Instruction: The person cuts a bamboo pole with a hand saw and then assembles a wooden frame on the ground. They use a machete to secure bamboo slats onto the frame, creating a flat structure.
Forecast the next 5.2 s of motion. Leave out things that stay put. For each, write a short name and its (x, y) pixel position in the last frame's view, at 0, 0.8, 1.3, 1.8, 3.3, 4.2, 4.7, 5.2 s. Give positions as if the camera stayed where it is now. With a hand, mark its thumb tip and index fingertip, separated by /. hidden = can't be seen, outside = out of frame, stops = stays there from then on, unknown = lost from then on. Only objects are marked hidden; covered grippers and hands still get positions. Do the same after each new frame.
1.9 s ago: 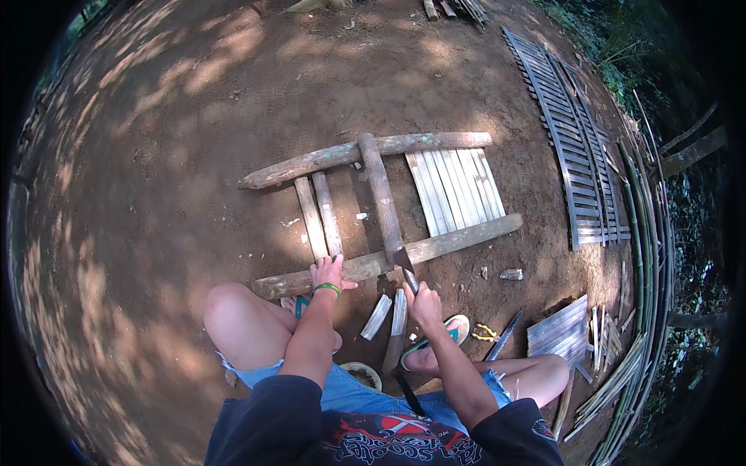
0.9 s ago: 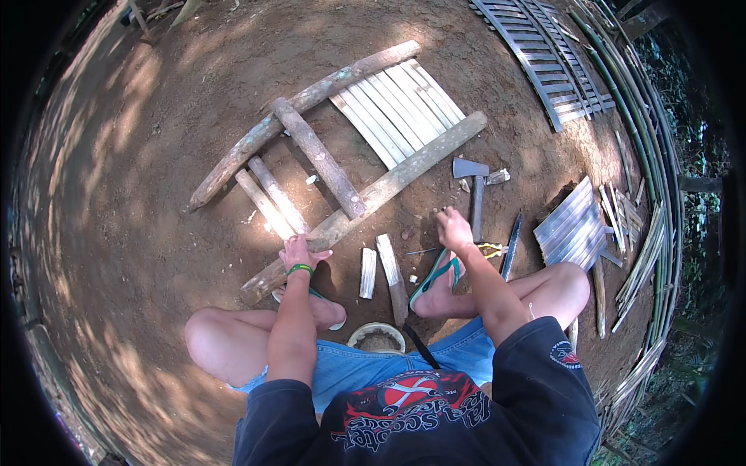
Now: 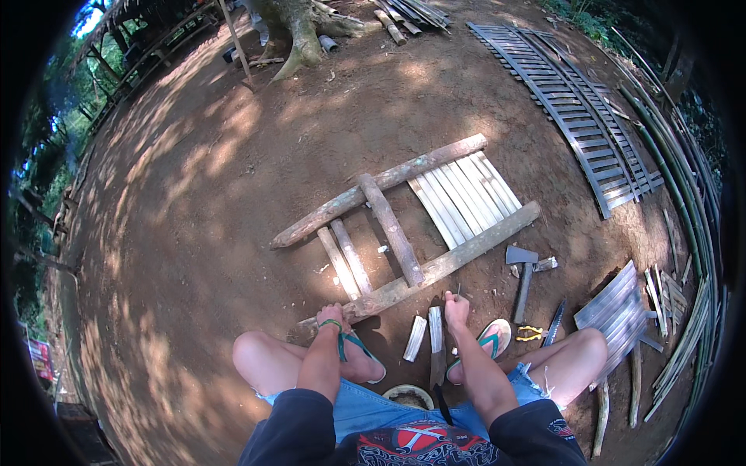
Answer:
log frame with bamboo slats: (394, 230) (439, 228) (422, 185) (432, 186) (375, 211) (397, 214) (408, 218) (410, 214)
metal nail: (458, 290) hidden hidden hidden (449, 144) (499, 264) (447, 258) (438, 258)
left hand: (350, 330)/(338, 310) (398, 349)/(383, 331) (469, 297)/(446, 290) (506, 252)/(506, 243) (402, 253)/(393, 261) (449, 255)/(457, 269) (428, 278)/(410, 247) (425, 271)/(414, 250)
right hand: (448, 292)/(447, 299) (464, 221)/(484, 233) (449, 150)/(462, 158) (507, 247)/(514, 252) (449, 152)/(459, 151) (503, 279)/(501, 274) (454, 260)/(452, 257) (447, 258)/(445, 258)

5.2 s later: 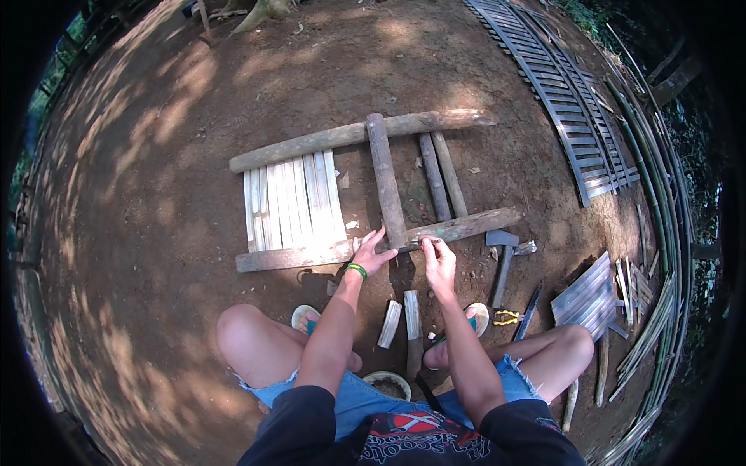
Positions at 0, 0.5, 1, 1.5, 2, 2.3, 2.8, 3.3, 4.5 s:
axe with dark handle: (505, 261) (505, 261) (505, 261) (505, 261) (509, 259) (507, 258) (497, 269) (436, 247) (425, 245)
metal nail: (417, 241) (415, 233) (403, 230) (397, 230) (395, 230) (394, 232) (400, 231) (399, 231) (401, 239)
left hand: (398, 252)/(384, 227) (400, 251)/(384, 226) (399, 253)/(387, 223) (398, 236)/(397, 229) (397, 231)/(393, 229) (395, 235)/(393, 232) (400, 235)/(399, 231) (399, 236)/(397, 230) (382, 262)/(352, 237)
right hand: (426, 242)/(423, 240) (414, 234)/(414, 233) (406, 231)/(411, 236) (398, 229)/(406, 234) (486, 268)/(507, 262) (494, 275)/(512, 267) (492, 291)/(493, 294) (427, 271)/(439, 254) (428, 267)/(438, 256)

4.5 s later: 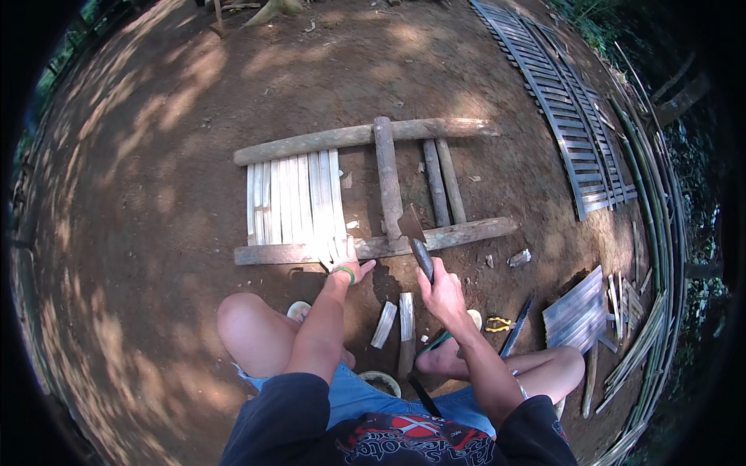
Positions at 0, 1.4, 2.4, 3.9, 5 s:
axe with dark handle: (420, 248) (436, 236) (442, 235) (474, 229) (427, 243)
left hand: (376, 264)/(347, 238) (385, 252)/(358, 239) (387, 255)/(357, 238) (385, 256)/(358, 236) (390, 253)/(361, 233)
right hand: (422, 269)/(431, 259) (428, 268)/(437, 253) (425, 262)/(435, 245) (464, 255)/(461, 266) (424, 264)/(433, 265)

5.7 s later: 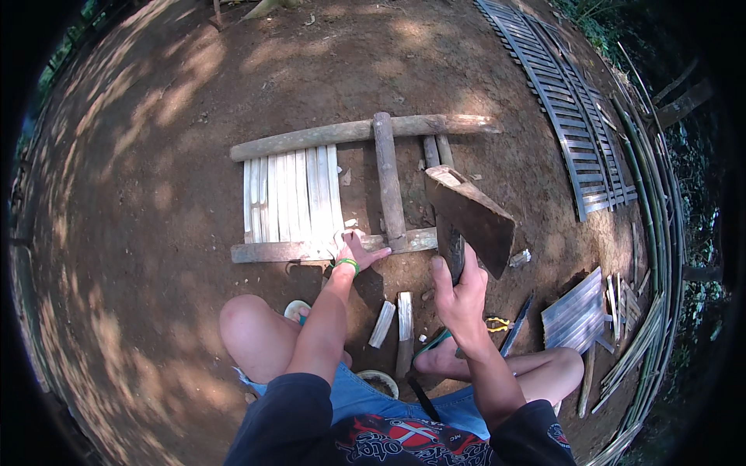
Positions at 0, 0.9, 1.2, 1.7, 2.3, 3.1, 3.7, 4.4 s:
axe with dark handle: (459, 239) (477, 237) (437, 235) (447, 235) (489, 232) (435, 246) (471, 248) (438, 250)
left hand: (389, 253)/(358, 231) (387, 255)/(358, 230) (390, 253)/(361, 232) (389, 253)/(359, 230) (380, 263)/(361, 232) (374, 266)/(367, 233) (370, 264)/(364, 232) (368, 267)/(363, 236)
right hand: (436, 260)/(440, 250) (444, 260)/(448, 251) (429, 260)/(436, 262) (438, 263)/(443, 266) (451, 252)/(454, 248) (433, 269)/(441, 279) (440, 261)/(443, 262) (429, 269)/(437, 277)

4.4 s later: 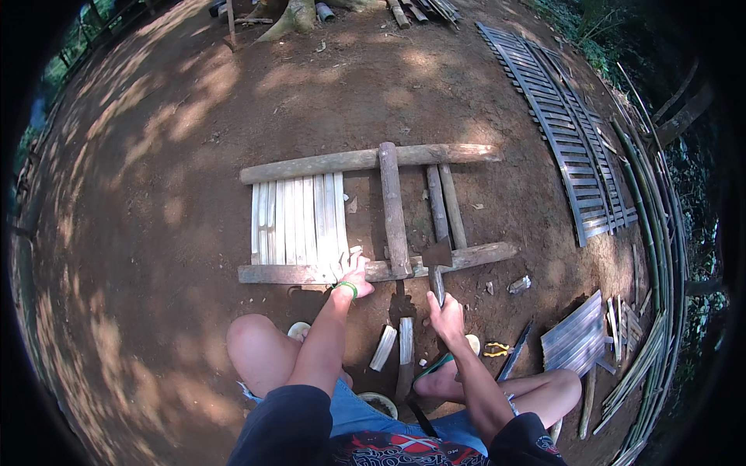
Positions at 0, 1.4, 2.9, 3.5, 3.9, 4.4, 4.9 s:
log frame with bamboo slats: (381, 211) (381, 211) (394, 211) (370, 220) (342, 174) (317, 140) (378, 174)
axe with dark handle: (437, 276) (414, 288) (498, 304) stops
left hand: (369, 293)/(365, 262) (367, 287)/(366, 257) (321, 272)/(302, 279) (258, 257)/(264, 264) (110, 132)/(83, 180) (554, 130)/(612, 19) (480, 180)/(491, 136)
right hand: (429, 294)/(437, 303) (417, 299)/(431, 301) (384, 244)/(412, 232) (381, 232)/(398, 241) (371, 192)/(373, 199) (287, 179)/(263, 185) (339, 222)/(325, 223)

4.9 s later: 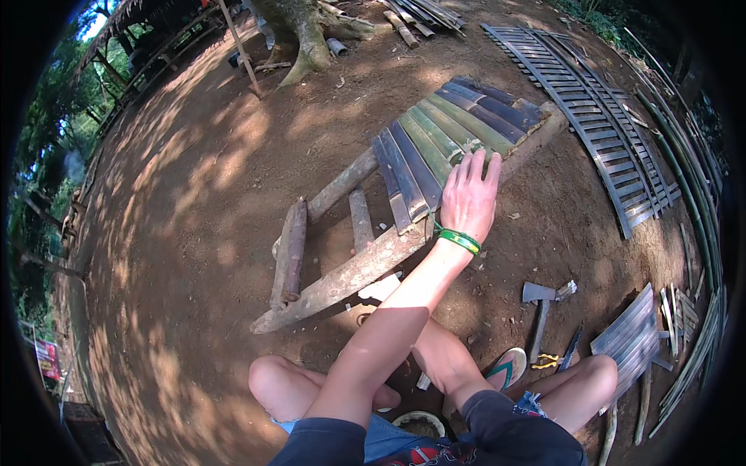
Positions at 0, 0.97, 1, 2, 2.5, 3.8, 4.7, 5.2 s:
log frame with bamboo slats: (402, 204) (422, 227) (424, 228) (428, 252) (441, 254) (437, 270) (433, 263) (428, 264)
left hand: (493, 195)/(492, 150) (414, 301)/(412, 273) (412, 300)/(411, 272) (403, 328)/(404, 304) (413, 328)/(411, 307) (455, 325)/(467, 285) (460, 324)/(455, 280) (462, 326)/(449, 308)
right hand: (381, 251)/(368, 254) (593, 289)/(595, 292) (614, 287)/(615, 293) (499, 440)/(498, 440) (476, 465)/outside (554, 388)/(556, 383) (529, 339)/(539, 345) (510, 336)/(508, 342)

